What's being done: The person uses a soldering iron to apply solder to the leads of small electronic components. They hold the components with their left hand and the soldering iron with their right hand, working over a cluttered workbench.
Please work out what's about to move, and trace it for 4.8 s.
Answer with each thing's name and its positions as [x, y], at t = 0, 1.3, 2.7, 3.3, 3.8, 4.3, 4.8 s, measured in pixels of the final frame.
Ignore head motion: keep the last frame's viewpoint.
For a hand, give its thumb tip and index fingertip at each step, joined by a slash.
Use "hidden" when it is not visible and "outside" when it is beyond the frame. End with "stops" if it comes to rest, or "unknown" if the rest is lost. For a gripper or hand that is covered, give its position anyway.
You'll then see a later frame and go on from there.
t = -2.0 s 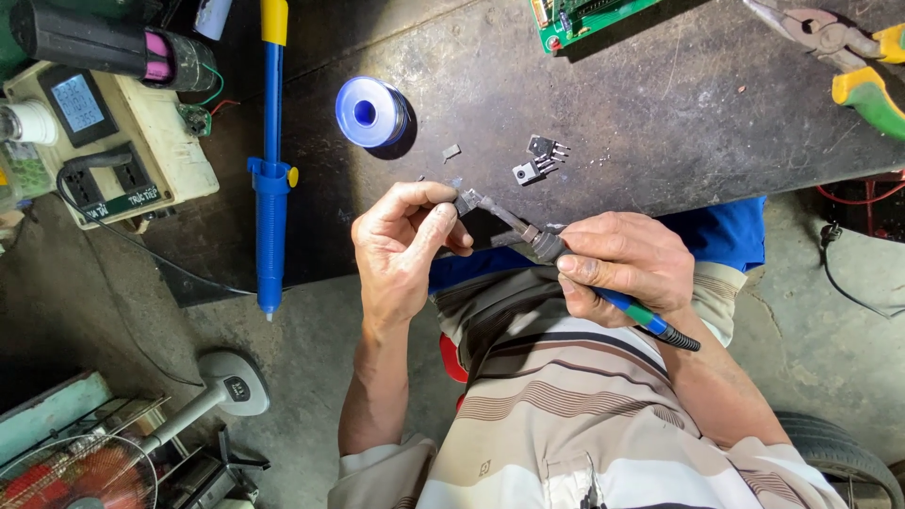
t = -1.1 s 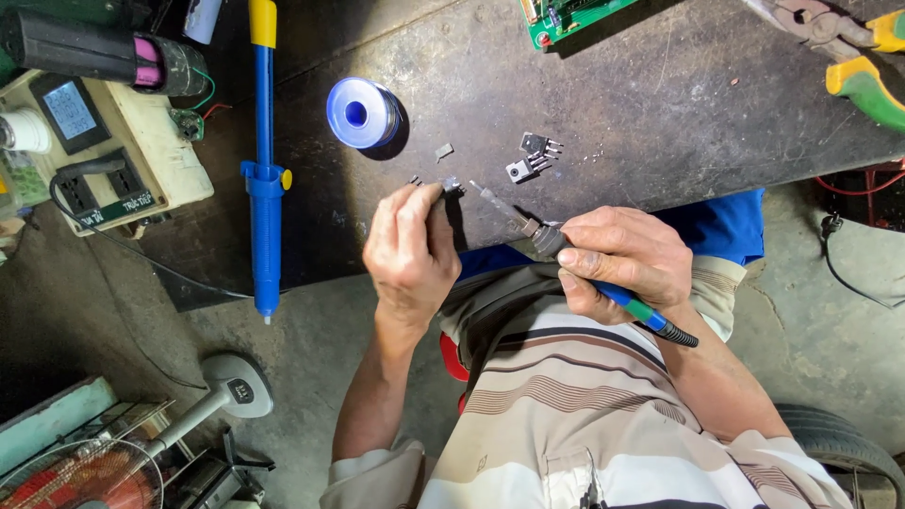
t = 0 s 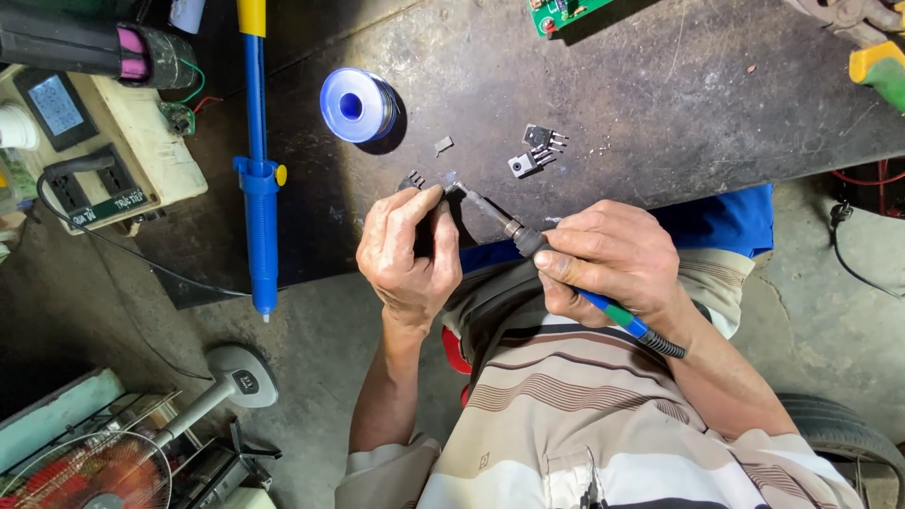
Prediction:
black three-lead transistor: [451, 195] [447, 192] [449, 192] [431, 208] [449, 194] stops
left hand: [437, 200]/[438, 187] [435, 199]/[431, 187] [436, 198]/[435, 188] [426, 219]/[422, 204] [437, 200]/[437, 188] stops

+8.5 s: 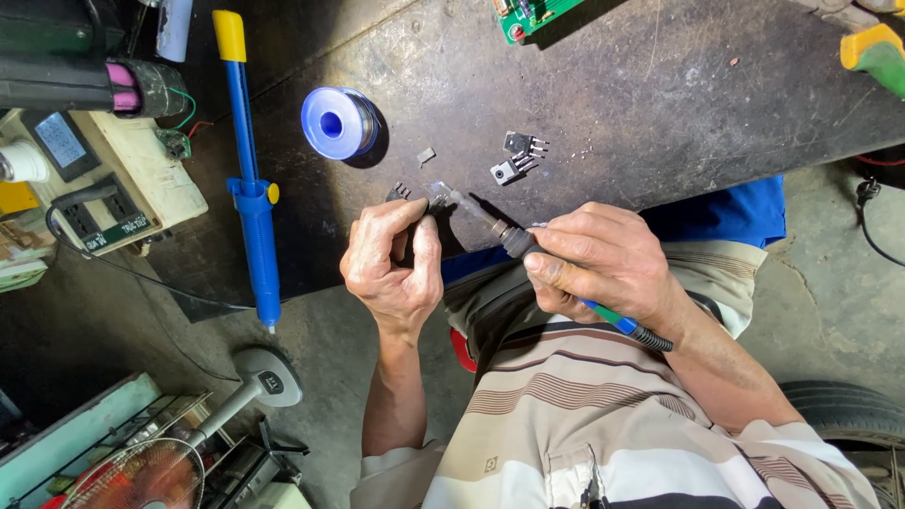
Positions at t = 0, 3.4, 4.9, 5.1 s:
black three-lead transistor: [437, 206] [412, 215] [412, 236] [413, 237]
left hand: [424, 211]/[424, 202] [366, 273]/[354, 259] [415, 244]/[405, 224] [413, 244]/[405, 225]
right hand: [545, 258]/[520, 263] [409, 129]/[413, 113] [418, 227]/[420, 235] [421, 226]/[423, 235]

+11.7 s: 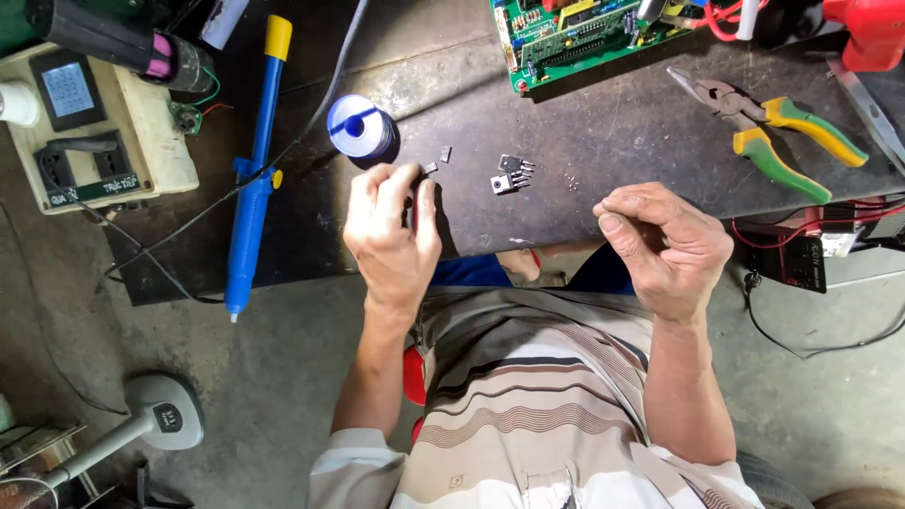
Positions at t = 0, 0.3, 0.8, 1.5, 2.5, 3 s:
pair of black and silver transistors: [511, 174] [511, 174] [511, 174] [521, 250] [295, 4] [333, 3]
small gray rectangular pad: [430, 168] [444, 157] [446, 128] [449, 85] stops
left hand: [428, 182]/[424, 170] [432, 164]/[433, 158] [452, 103]/[443, 74] [483, 201]/[496, 194] [293, 12]/[288, 1] [458, 215]/[453, 187]
right hand: [599, 210]/[609, 207] [596, 210]/[606, 208] [597, 211]/[606, 208] [601, 206]/[607, 199] [595, 206]/[600, 204] [623, 212]/[614, 206]

